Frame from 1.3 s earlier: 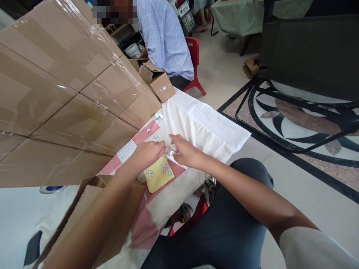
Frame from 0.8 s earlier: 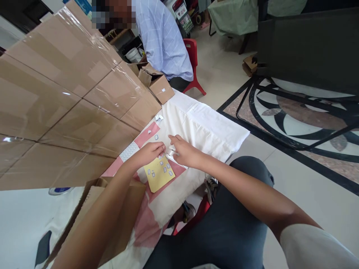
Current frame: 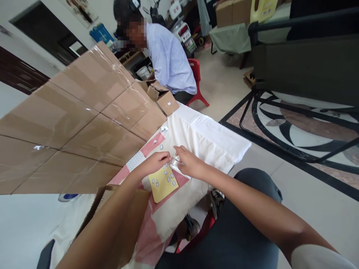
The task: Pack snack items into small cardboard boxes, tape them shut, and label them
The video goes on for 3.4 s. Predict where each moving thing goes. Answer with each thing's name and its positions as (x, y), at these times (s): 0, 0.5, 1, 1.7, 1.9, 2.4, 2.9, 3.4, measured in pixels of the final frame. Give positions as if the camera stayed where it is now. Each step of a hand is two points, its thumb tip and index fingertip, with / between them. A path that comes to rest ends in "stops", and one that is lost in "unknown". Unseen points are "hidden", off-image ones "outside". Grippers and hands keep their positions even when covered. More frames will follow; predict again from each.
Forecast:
left hand: (172, 157)/(166, 163) (168, 158)/(163, 165) (166, 158)/(161, 165) (161, 155)/(154, 163) (160, 155)/(152, 162) (164, 156)/(155, 163) (173, 161)/(167, 170) (188, 172)/(189, 174)
right hand: (179, 163)/(171, 147) (171, 167)/(171, 146) (172, 168)/(174, 150) (173, 167)/(175, 152) (175, 168)/(177, 151) (174, 165)/(177, 150) (177, 156)/(180, 145) (184, 143)/(186, 138)

